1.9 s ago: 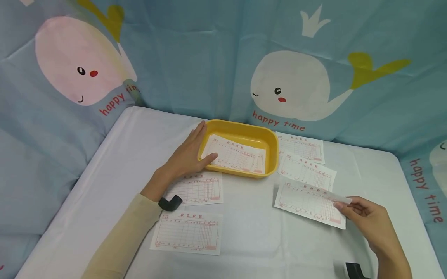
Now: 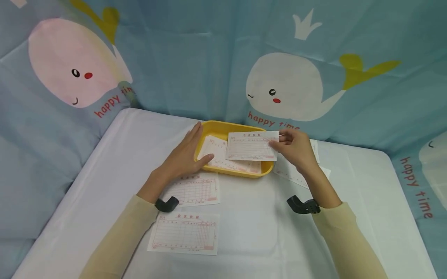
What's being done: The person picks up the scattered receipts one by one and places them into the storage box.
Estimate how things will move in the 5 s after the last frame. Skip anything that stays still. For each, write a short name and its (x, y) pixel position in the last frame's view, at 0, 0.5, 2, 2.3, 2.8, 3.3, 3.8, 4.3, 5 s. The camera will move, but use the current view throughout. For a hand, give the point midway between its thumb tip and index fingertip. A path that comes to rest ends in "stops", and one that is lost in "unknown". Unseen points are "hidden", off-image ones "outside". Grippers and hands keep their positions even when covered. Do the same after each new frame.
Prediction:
white receipt with red print: (296, 172) (296, 172) (296, 172) (302, 172) (301, 169) (304, 169) (304, 170) (305, 161) (309, 147)
right hand: (271, 138) (261, 123) (309, 159) (312, 166) (319, 175) (321, 178) (323, 179) (325, 171) (330, 154)

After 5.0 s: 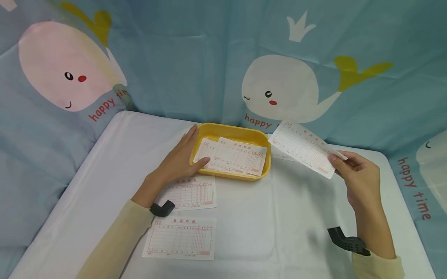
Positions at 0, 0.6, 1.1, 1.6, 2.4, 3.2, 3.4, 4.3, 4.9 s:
white receipt with red print: (306, 149) (274, 148) (242, 154) (226, 157) (227, 162) stops
right hand: (328, 155) (297, 148) (260, 147) (240, 148) (226, 167) (204, 212) (199, 220) (199, 230) (196, 234)

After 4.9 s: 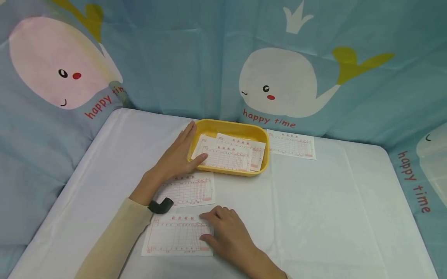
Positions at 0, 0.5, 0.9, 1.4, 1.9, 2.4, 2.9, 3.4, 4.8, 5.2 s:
white receipt with red print: (179, 234) (178, 241) (188, 240) (209, 202) (239, 160) (238, 147) (231, 145) (221, 155) stops
white receipt with red print: (186, 189) (186, 189) (186, 189) (186, 189) (186, 189) (186, 189) (186, 189) (186, 189) (186, 189) (179, 193)
right hand: (195, 231) (194, 235) (201, 232) (229, 201) (260, 160) (257, 145) (247, 137) (232, 140) (187, 191) (192, 196)

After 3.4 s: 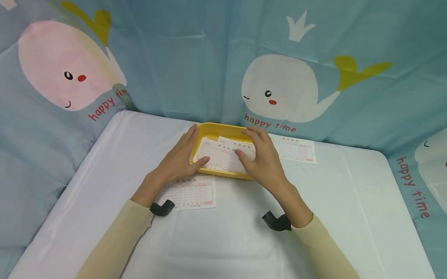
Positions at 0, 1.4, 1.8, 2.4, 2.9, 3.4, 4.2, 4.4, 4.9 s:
white receipt with red print: (188, 193) (188, 193) (186, 194) (188, 199) (187, 205) (191, 211) (226, 206) (237, 203) (262, 196)
right hand: (235, 143) (189, 193) (194, 198) (198, 196) (198, 201) (203, 209) (240, 200) (251, 197) (280, 187)

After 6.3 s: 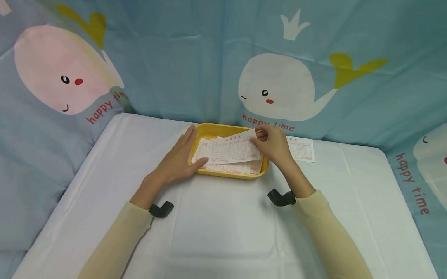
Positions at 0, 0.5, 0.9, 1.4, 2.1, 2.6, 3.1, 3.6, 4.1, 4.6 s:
white receipt with red print: (233, 147) (225, 160) stops
right hand: (249, 134) (267, 123) (286, 130) (298, 142) (303, 143) stops

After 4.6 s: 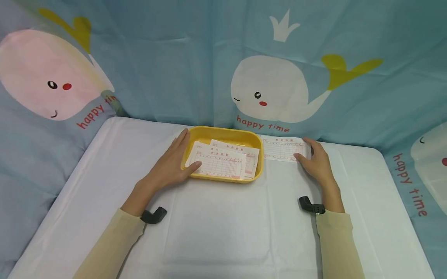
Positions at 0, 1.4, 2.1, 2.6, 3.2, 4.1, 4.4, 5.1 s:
white receipt with red print: (284, 148) (287, 149) (287, 148) (287, 149) (288, 152) (293, 142) (296, 133) (237, 151)
right hand: (299, 146) (303, 147) (304, 146) (304, 148) (305, 150) (315, 145) (318, 139) (256, 147)

